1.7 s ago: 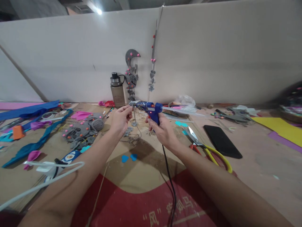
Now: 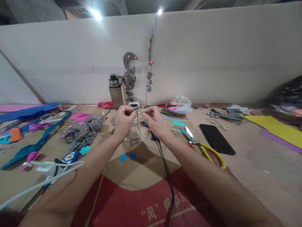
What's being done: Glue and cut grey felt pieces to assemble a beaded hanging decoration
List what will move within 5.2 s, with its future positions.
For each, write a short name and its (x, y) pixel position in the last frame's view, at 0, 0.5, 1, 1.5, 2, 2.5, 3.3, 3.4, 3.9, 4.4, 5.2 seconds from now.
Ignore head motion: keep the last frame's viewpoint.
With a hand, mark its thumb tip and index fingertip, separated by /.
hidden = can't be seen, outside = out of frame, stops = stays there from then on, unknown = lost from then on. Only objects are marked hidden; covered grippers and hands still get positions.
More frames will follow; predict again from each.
small grey felt piece with string: (137, 109) (138, 110) (140, 110) (141, 111) (142, 113) (142, 113) (140, 112) (140, 112) (142, 113) (139, 112) (142, 112)
left hand: (136, 112)/(134, 111) (139, 111)/(135, 109) (141, 111)/(139, 110) (142, 112)/(141, 111) (143, 114)/(143, 112) (144, 112)/(142, 113) (140, 112)/(139, 112) (140, 112)/(139, 112) (144, 113)/(142, 113) (140, 111)/(139, 114) (142, 112)/(143, 113)

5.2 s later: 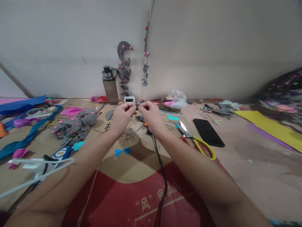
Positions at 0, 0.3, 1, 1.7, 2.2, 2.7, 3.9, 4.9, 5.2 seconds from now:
small grey felt piece with string: (137, 107) (138, 107) (138, 107) (136, 106) (138, 106) (138, 107) (138, 107) (128, 109) (119, 109)
left hand: (137, 107)/(138, 108) (138, 108)/(140, 108) (138, 107)/(138, 108) (137, 106)/(135, 108) (137, 107)/(137, 107) (138, 109)/(139, 108) (139, 109)/(139, 108) (128, 107)/(126, 110) (119, 108)/(118, 109)
right hand: (139, 106)/(140, 109) (140, 107)/(141, 110) (140, 106)/(140, 106) (138, 107)/(139, 109) (139, 107)/(141, 109) (140, 108)/(144, 110) (138, 107)/(142, 110) (133, 110)/(136, 112) (149, 114)/(150, 116)

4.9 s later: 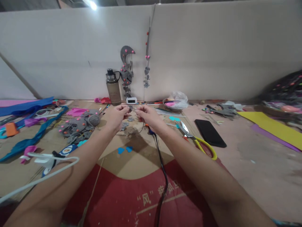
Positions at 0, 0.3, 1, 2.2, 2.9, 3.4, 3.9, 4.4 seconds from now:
red and yellow scissors: (193, 139) (193, 139) (188, 138) (149, 123) stops
small grey felt piece with string: (131, 108) (122, 109) (121, 114) (125, 115) stops
left hand: (130, 107)/(129, 109) (121, 108)/(121, 109) (121, 113)/(120, 115) (126, 113)/(125, 116) stops
right hand: (135, 110)/(138, 111) (151, 114)/(151, 116) (189, 141)/(188, 142) (152, 129)/(146, 116) (156, 125)/(146, 116) stops

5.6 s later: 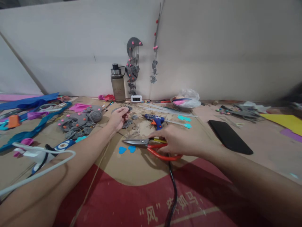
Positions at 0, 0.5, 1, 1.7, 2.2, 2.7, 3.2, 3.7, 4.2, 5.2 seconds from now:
blue hot glue gun: (157, 121) (157, 121) (161, 111) (156, 108) (154, 109) stops
red and yellow scissors: (152, 145) (147, 154) stops
small grey felt piece with string: (129, 109) (131, 110) (133, 107) (136, 108) stops
left hand: (130, 108)/(129, 109) (132, 109)/(130, 111) (134, 106)/(132, 108) (136, 108)/(134, 111) stops
right hand: (162, 149)/(150, 141) (157, 121)/(162, 129) (161, 118)/(163, 115) (152, 115)/(152, 111) (151, 116)/(150, 112) stops

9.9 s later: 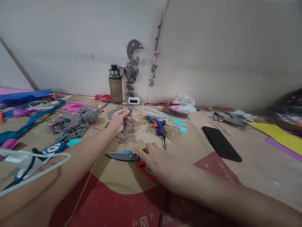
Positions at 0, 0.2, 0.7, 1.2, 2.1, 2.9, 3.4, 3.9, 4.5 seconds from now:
red and yellow scissors: hidden (140, 159) (156, 123) (157, 126) stops
small grey felt piece with string: (130, 112) (129, 110) (130, 111) (130, 110) (134, 116) stops
left hand: (131, 111)/(128, 112) (130, 110)/(128, 111) (131, 111)/(128, 113) (129, 110)/(128, 112) (133, 116)/(129, 117) (134, 116)/(130, 117) stops

